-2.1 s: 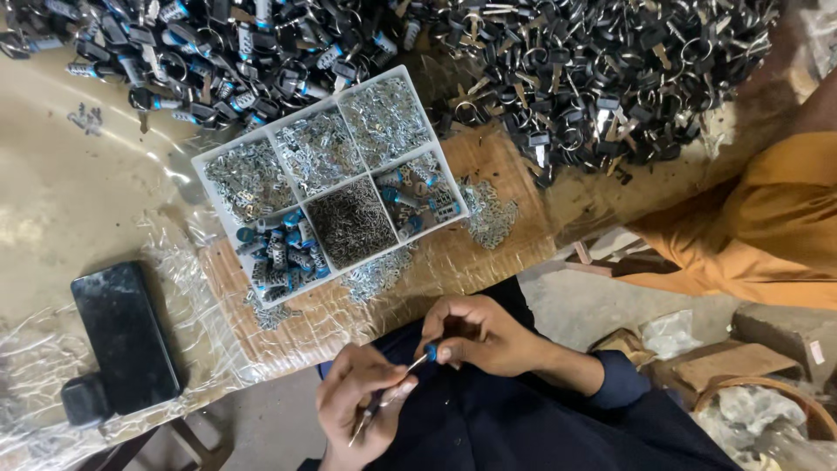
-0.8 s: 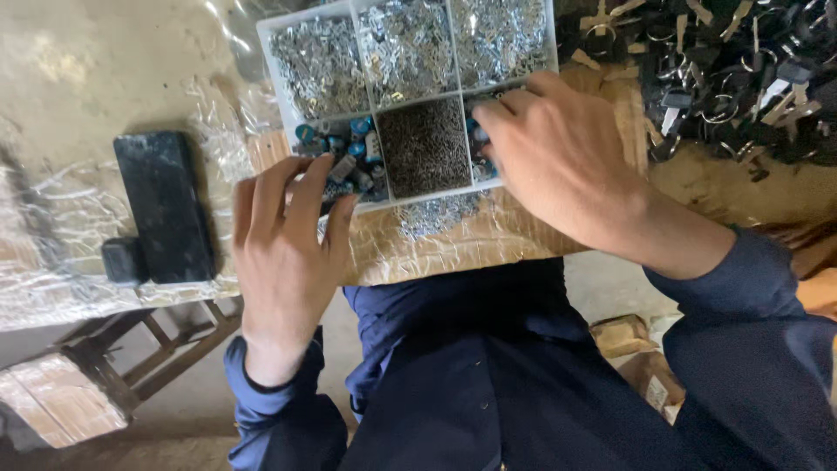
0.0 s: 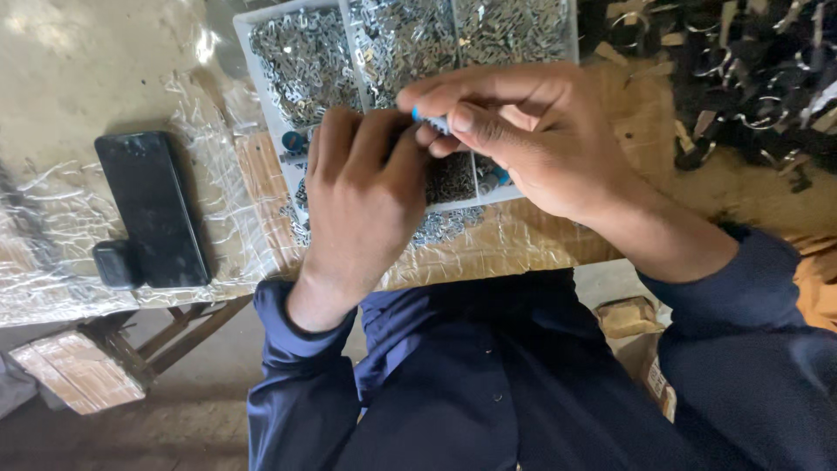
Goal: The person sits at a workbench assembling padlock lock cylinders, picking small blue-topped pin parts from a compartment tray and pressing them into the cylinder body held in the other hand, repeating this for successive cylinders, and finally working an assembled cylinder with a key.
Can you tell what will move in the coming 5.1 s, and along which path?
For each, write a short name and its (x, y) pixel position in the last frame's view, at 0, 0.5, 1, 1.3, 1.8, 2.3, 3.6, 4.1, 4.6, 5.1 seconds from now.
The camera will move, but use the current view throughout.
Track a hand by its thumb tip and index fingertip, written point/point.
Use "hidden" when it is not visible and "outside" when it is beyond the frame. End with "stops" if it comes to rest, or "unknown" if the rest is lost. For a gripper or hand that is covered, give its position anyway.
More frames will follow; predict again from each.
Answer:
blue-capped lock cylinder: (433, 122) (461, 136) (458, 139) (454, 154) (457, 153) (471, 104) (457, 142) (453, 146) (471, 104) (457, 153)
left hand: (428, 145)/(417, 142) (442, 152)/(424, 142) (433, 150)/(408, 134) (428, 165)/(398, 153) (433, 172)/(400, 163) (441, 144)/(434, 127) (429, 158)/(411, 148) (433, 161)/(400, 146) (444, 147)/(434, 129) (426, 165)/(393, 142)
right hand: (452, 120)/(426, 86) (454, 162)/(457, 106) (456, 160)/(462, 108) (458, 171)/(462, 132) (460, 173)/(465, 140) (471, 136)/(477, 86) (458, 154)/(465, 112) (460, 154)/(458, 135) (469, 147)/(473, 110) (454, 169)/(456, 128)

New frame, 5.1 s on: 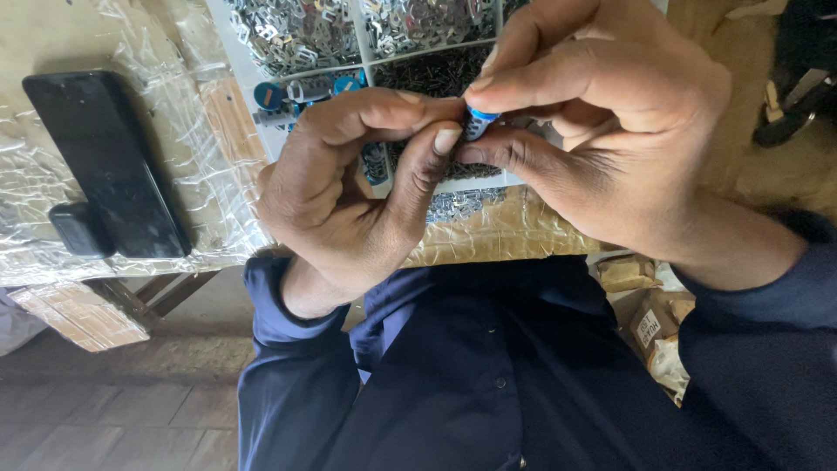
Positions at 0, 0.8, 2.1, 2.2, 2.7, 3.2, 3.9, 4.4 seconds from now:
blue-capped lock cylinder: (479, 122) hidden (476, 117) (474, 120) (499, 65) (503, 59) (577, 306) (571, 305)
left hand: (436, 135)/(394, 104) (467, 148)/(408, 124) (470, 134)/(441, 125) (477, 148)/(438, 130) (468, 109)/(454, 89) (410, 153)/(390, 149) unknown
right hand: (473, 141)/(481, 88) (467, 141)/(472, 118) (476, 135)/(484, 90) (481, 135)/(478, 93) (496, 108)/(513, 40) (504, 95)/(531, 29) (565, 322)/(593, 294) (558, 321)/(582, 295)

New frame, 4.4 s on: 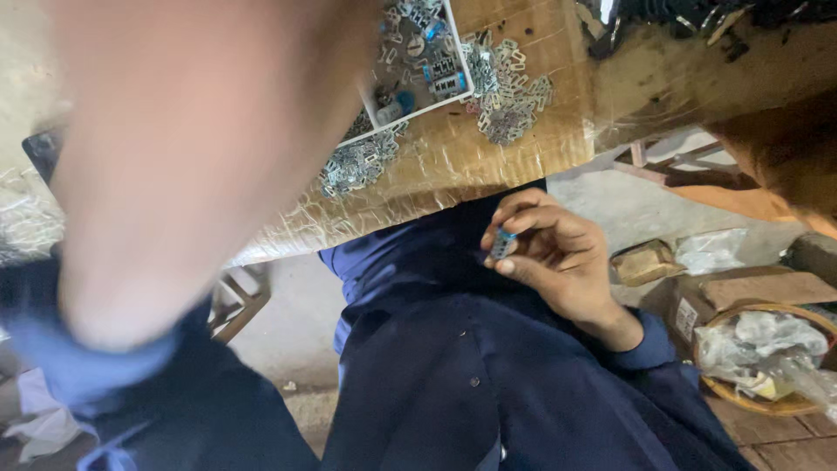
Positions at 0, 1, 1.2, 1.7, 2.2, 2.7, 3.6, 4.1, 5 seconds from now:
blue-capped lock cylinder: (504, 245) (618, 162) (591, 195) (435, 257) (421, 253) (435, 250) (533, 243) (482, 242) (492, 256)
left hand: (293, 69)/(302, 33) (467, 267)/(471, 249) (491, 231)/(504, 204) (326, 251)/(302, 232) (362, 264)/(345, 266) (416, 246)/(404, 240) (461, 196)/(454, 161) (434, 245)/(420, 242) (431, 229)/(444, 189)
right hand: (499, 265)/(507, 230) (604, 181)/(642, 129) (579, 218)/(606, 180) (438, 280)/(426, 243) (425, 277)/(413, 237) (440, 269)/(432, 229) (528, 267)/(533, 226) (485, 265)/(484, 219) (490, 278)/(493, 237)

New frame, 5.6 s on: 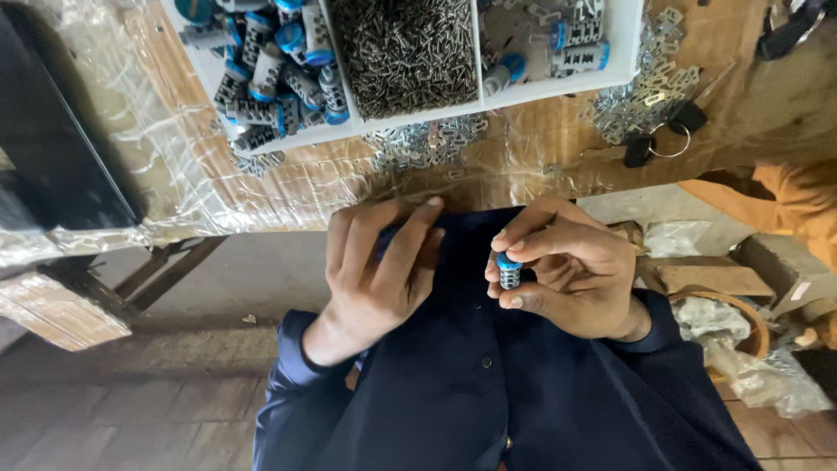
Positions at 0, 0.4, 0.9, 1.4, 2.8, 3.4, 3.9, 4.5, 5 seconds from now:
blue-capped lock cylinder: (509, 270) (498, 248) (504, 257) (487, 267) (483, 255) (547, 240) (434, 243) (435, 276) (443, 261)
left hand: (450, 218)/(449, 185) (413, 227)/(408, 234) (491, 247)/(500, 248) (466, 275)/(484, 270) (468, 261)/(464, 257) (471, 204)/(462, 168) (347, 243)/(335, 247) (428, 294)/(421, 247) (334, 209)/(289, 173)
right hand: (507, 293)/(513, 251) (499, 274)/(502, 224) (507, 278)/(511, 241) (493, 298)/(491, 255) (486, 276)/(487, 234) (541, 272)/(558, 217) (440, 269)/(429, 220) (449, 306)/(430, 264) (449, 286)/(437, 243)

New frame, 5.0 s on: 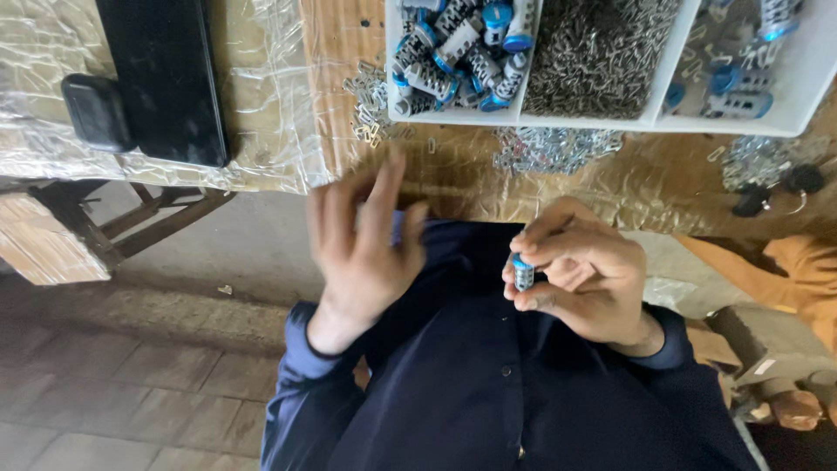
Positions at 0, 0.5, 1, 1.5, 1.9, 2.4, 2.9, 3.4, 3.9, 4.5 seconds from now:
blue-capped lock cylinder: (523, 272) (536, 280) (541, 254) (503, 279) (539, 261) (547, 262) (528, 253) (534, 272) outside (505, 278)
black-headed keys on a ring: (777, 192) (777, 192) (777, 192) (777, 192) (777, 192) (777, 192) (777, 192) (777, 192) (789, 190) (464, 310)
left hand: (417, 198)/(394, 152) (428, 220)/(432, 200) (524, 277)/(518, 271) (491, 287)/(483, 280) (467, 216)/(426, 162) (402, 205)/(415, 197) (424, 224)/(418, 218) (512, 286)/(540, 283) (710, 219)/(741, 186) (452, 292)/(449, 288)
right hand: (521, 299)/(524, 254) (530, 305)/(540, 263) (535, 280)/(551, 233) (503, 307)/(505, 259) (533, 285)/(544, 239) (541, 287)/(555, 238) (519, 278)/(534, 230) (535, 296)/(539, 257) outside (525, 273)/(525, 251)

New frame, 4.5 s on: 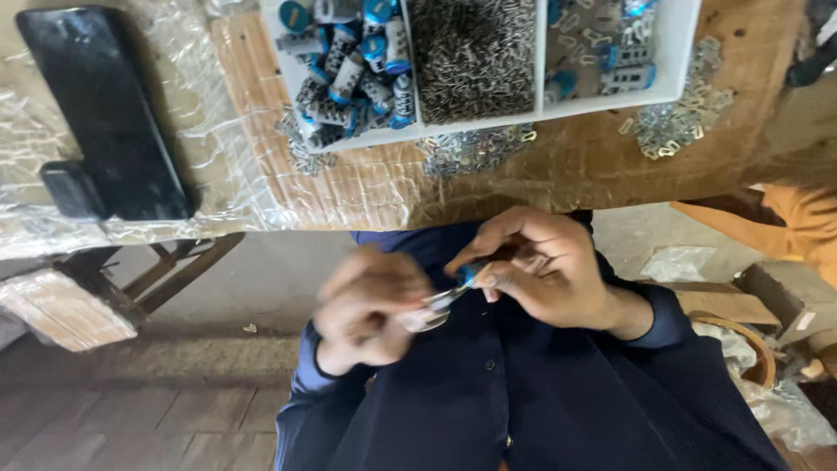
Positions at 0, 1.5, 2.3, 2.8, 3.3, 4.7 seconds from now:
blue-capped lock cylinder: hidden (506, 30) outside outside outside outside
left hand: (418, 296)/(412, 293) (463, 59)/(468, 30) (491, 25)/outside (186, 152)/(20, 114) (162, 133)/(35, 72) (198, 149)/(57, 93)
right hand: (489, 266)/(484, 245) (505, 55)/outside (549, 6)/outside (559, 4)/outside (560, 7)/outside (563, 6)/outside

